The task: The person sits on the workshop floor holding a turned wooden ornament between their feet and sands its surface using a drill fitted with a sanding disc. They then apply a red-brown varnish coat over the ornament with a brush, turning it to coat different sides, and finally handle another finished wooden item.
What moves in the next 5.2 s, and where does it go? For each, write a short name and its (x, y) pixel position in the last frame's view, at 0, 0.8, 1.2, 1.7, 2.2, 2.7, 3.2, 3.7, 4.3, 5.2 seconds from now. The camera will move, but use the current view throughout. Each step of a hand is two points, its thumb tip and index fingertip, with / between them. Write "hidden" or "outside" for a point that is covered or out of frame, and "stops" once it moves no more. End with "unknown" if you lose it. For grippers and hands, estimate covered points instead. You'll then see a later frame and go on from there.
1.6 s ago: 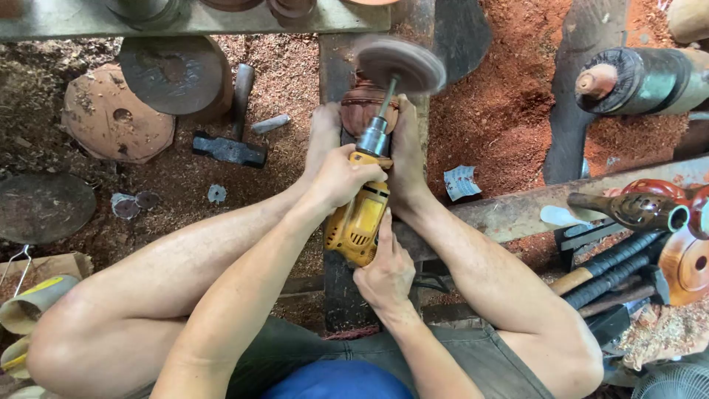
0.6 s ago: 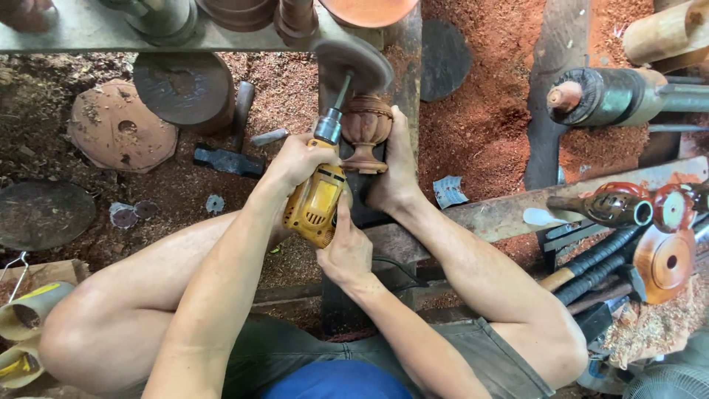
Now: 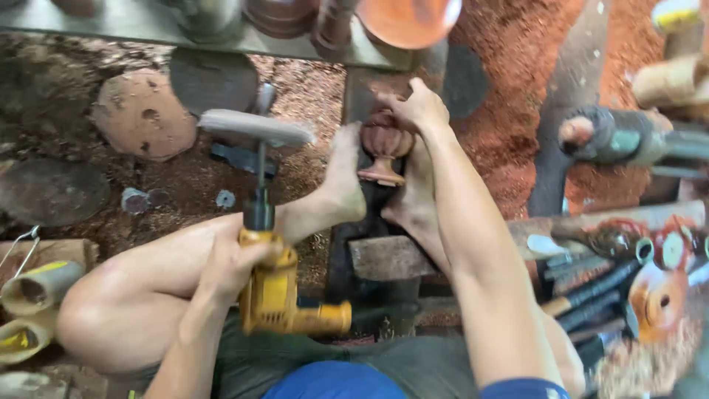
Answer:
yellow electric drill with sanding disc: (267, 257) (269, 295) (295, 311) (369, 303) (383, 310) (350, 321) (376, 297) (347, 296) (289, 300) (353, 279)
turned reddish wooden ornament: (385, 137) (381, 163) (373, 164) (373, 164) (373, 164) (373, 164) (373, 164) (373, 164) (380, 161) (390, 164)
left hand: (276, 247)/(274, 229) (277, 284)/(276, 270) (300, 291)/(299, 284) (382, 286)/(377, 278) (398, 295)/(391, 284) (355, 306)/(354, 298) (395, 290)/(388, 275) (364, 288)/(361, 273) (288, 298)/(290, 274) (355, 268)/(355, 256)
right hand: (386, 96)/(413, 85) (371, 195)/(402, 184) (372, 232)/(396, 204) (400, 388)/(405, 318) (405, 398)/(416, 333) outside/(386, 334) (362, 368)/(397, 322) (355, 363)/(375, 313) (378, 192)/(367, 193) (388, 343)/(392, 283)

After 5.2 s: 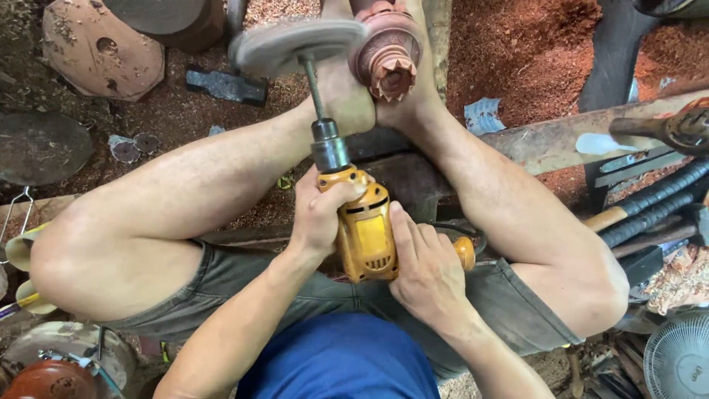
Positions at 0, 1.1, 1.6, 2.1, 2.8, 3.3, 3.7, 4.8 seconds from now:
yellow electric drill with sanding disc: (354, 199) (370, 202) (402, 207) (370, 202) (278, 231) (356, 226) (405, 209) (397, 203)
turned reddish wooden ornament: (385, 47) (385, 47) (385, 47) (385, 47) (376, 35) (389, 40) stops
left hand: (354, 186)/(356, 174) (372, 188)/(374, 177) (423, 195)/(414, 183) (386, 188)/(381, 171) (278, 224)/(278, 201) (361, 214)/(360, 200) (395, 192)/(405, 187) (411, 188)/(403, 172)
right hand: (401, 266)/(399, 202) (411, 282)/(415, 210) (394, 287)/(439, 231) (388, 280)/(414, 216) (373, 66)/(403, 66) (391, 207)/(418, 145) (463, 298)/(438, 211) (425, 286)/(449, 219)

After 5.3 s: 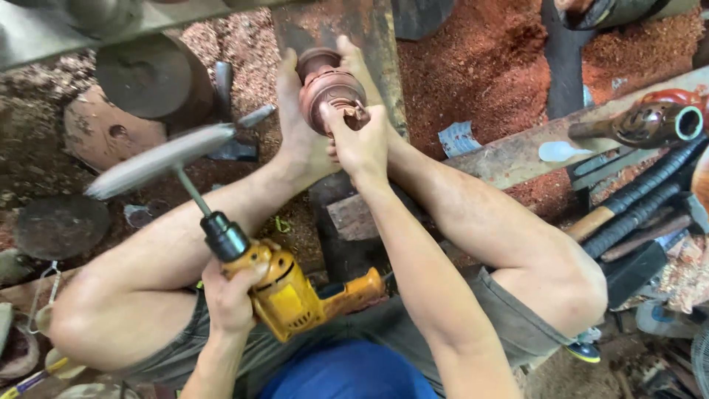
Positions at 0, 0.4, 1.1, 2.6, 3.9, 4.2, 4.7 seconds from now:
yellow electric drill with sanding disc: (266, 272) (308, 261) (353, 229) (353, 283) (420, 251) stops
turned reddish wooden ornament: (331, 95) (334, 106) (330, 115) stops
left hand: (258, 265)/(256, 244) (301, 250)/(303, 240) (349, 211)/(355, 206) (351, 264)/(354, 260) (431, 229)/(414, 227) (429, 229)/(414, 226) (420, 228)/(410, 225)
right hand: (331, 111)/(356, 110) (335, 166)/(362, 118) (422, 296)/(393, 240) (410, 349)/(386, 291) (446, 334)/(459, 269) (449, 338)/(464, 266) (460, 336)/(460, 265)

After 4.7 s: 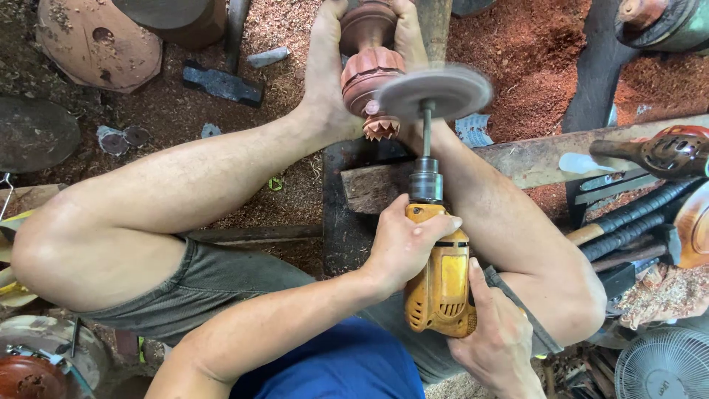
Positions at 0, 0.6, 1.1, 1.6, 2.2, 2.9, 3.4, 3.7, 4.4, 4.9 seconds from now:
yellow electric drill with sanding disc: (436, 242) (417, 252) (275, 257) (366, 245) (397, 241) (331, 245) (288, 248) (335, 239) (407, 244) (389, 245)
turned reddish wooden ornament: (372, 74) (372, 74) (372, 78) (341, 68) (341, 68) (341, 68) (350, 62) (366, 68) stops
left hand: (454, 219)/(438, 212) (433, 229)/(419, 213) (274, 245)/(270, 234) (373, 222)/(366, 218) (408, 216)/(401, 211) (337, 226)/(331, 213) (299, 233)/(289, 220) (340, 222)/(337, 215) (427, 225)/(414, 216) (405, 226)/(394, 212)
right hand: (457, 326)/(478, 262) (439, 344)/(470, 256) (369, 123)/(392, 117) (413, 322)/(411, 268) (437, 334)/(437, 267) (388, 253)/(401, 203) (387, 110)/(373, 112) (355, 300)/(372, 222) (416, 325)/(445, 268) (408, 325)/(429, 266)

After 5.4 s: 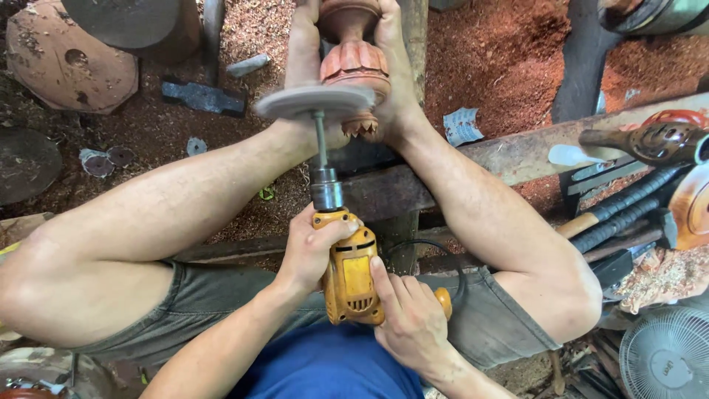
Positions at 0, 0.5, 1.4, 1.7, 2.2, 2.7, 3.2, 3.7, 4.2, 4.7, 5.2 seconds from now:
yellow electric drill with sanding disc: (346, 244) (287, 264) (368, 251) (395, 245) (354, 252) (365, 230) (362, 205) (288, 230) (255, 233) (253, 229) (292, 219)
turned reddish wooden ornament: (354, 70) (355, 64) (355, 76) (355, 76) (355, 76) (355, 76) (355, 76) (355, 76) (355, 76) (355, 76) (377, 83)
left hand: (351, 224)/(348, 219) (292, 253)/(281, 229) (377, 231)/(370, 222) (415, 230)/(401, 221) (365, 235)/(358, 221) (375, 208)/(368, 196) (380, 185)/(370, 176) (291, 214)/(290, 203) (379, 112)/(344, 8) (247, 209)/(263, 201) (289, 200)/(292, 194)
right hand: (388, 317)/(380, 257) (334, 122)/(384, 85) (399, 331)/(409, 261) (394, 323)/(430, 263) (378, 318)/(395, 261) (393, 310)/(404, 242) (383, 283)/(405, 219) (348, 358)/(410, 272) outside (414, 11)/(352, 75) (375, 144)/(400, 87)

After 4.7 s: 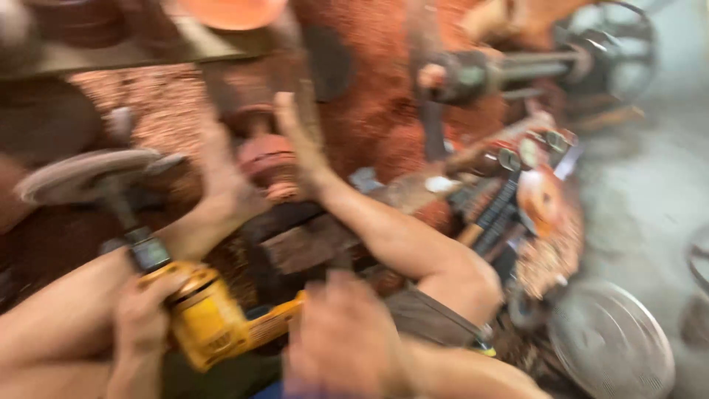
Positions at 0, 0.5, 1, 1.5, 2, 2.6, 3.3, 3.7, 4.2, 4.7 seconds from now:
yellow electric drill with sanding disc: (186, 297) (224, 273) (285, 238) (294, 236) (289, 238) (297, 226) (206, 296) (224, 270) (255, 215) (282, 203)
turned reddish wooden ornament: (267, 157) (277, 150) (278, 154) (278, 154) (278, 154) (278, 154) (277, 157) (288, 154) (266, 137) (266, 137)
left hand: (178, 277)/(192, 269) (219, 255)/(220, 251) (291, 220)/(288, 218) (303, 214)/(297, 213) (296, 220)/(291, 221) (306, 210)/(301, 207) (204, 279)/(195, 268) (226, 251)/(220, 245) (266, 194)/(262, 192) (295, 180)/(287, 180)
right hand: (290, 99)/(255, 147) (287, 196)/(296, 150) (305, 99)/(257, 114) (295, 104)/(268, 117) (293, 99)/(264, 112) (289, 113)/(262, 120) (278, 195)/(306, 164) (302, 188)/(304, 178) (274, 318)/(291, 231) (316, 287)/(318, 216)

